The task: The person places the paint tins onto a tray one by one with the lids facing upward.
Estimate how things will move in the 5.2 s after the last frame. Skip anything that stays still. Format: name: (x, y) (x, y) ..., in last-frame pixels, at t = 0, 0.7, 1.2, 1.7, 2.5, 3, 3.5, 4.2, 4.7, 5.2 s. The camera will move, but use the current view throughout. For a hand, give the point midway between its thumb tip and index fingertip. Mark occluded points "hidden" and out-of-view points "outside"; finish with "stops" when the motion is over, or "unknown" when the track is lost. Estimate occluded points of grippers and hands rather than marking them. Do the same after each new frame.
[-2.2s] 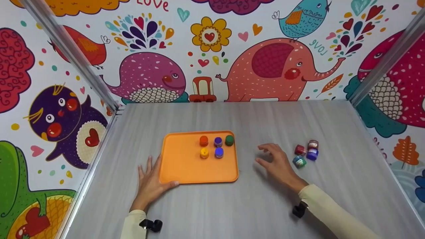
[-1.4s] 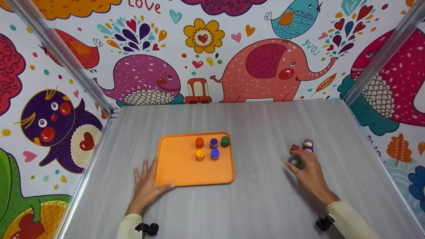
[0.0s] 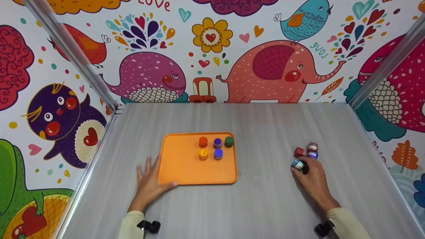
light green paint tin: (297, 165) (290, 164) (273, 164) (255, 162) (238, 155) (231, 156) stops
right hand: (296, 167) (289, 168) (271, 168) (254, 166) (235, 159) (230, 159) (242, 157) (272, 155) (290, 154) (299, 155)

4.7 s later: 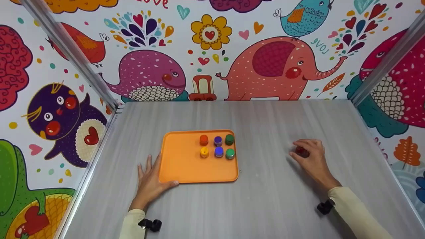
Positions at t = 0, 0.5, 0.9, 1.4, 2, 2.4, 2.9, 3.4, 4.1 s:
crimson paint tin: (301, 150) (301, 150) (301, 150) (301, 149) (296, 148) (288, 149) (268, 155) (248, 160) (226, 165)
right hand: (291, 151) (300, 152) (302, 154) (302, 154) (296, 153) (288, 154) (268, 158) (247, 164) (225, 170)

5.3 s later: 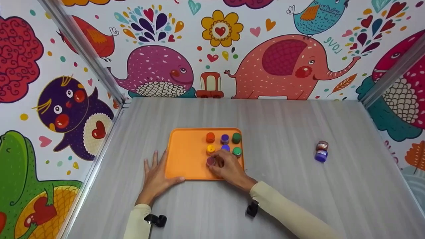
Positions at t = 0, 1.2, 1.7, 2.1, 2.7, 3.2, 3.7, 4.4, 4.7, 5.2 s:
right hand: (209, 165) (261, 162) (287, 162) (305, 163) (322, 160) (321, 158) (322, 160) (325, 161) (325, 161) (317, 160)

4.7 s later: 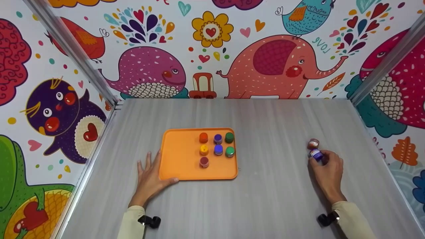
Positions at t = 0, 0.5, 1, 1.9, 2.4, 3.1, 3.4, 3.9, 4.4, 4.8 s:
dark blue paint tin: (317, 155) (308, 154) (294, 154) (265, 158) (248, 161) (225, 165) (220, 162) (217, 164) stops
right hand: (316, 159) (308, 158) (293, 157) (265, 162) (247, 165) (223, 168) (218, 166) (216, 166) (237, 159) (266, 151)

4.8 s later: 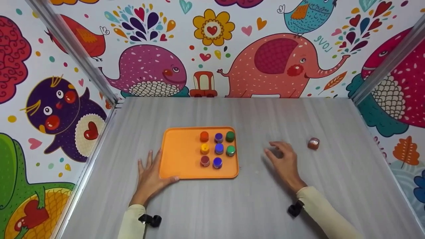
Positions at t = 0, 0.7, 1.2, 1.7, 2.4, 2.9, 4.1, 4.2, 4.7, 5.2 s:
brown paint tin: (313, 143) (313, 143) (313, 143) (313, 143) (312, 144) (297, 150) (256, 157) (253, 158) (239, 161) (232, 163)
right hand: (267, 150) (311, 143) (321, 146) (318, 148) (313, 148) (297, 153) (256, 162) (253, 162) (238, 166) (232, 166)

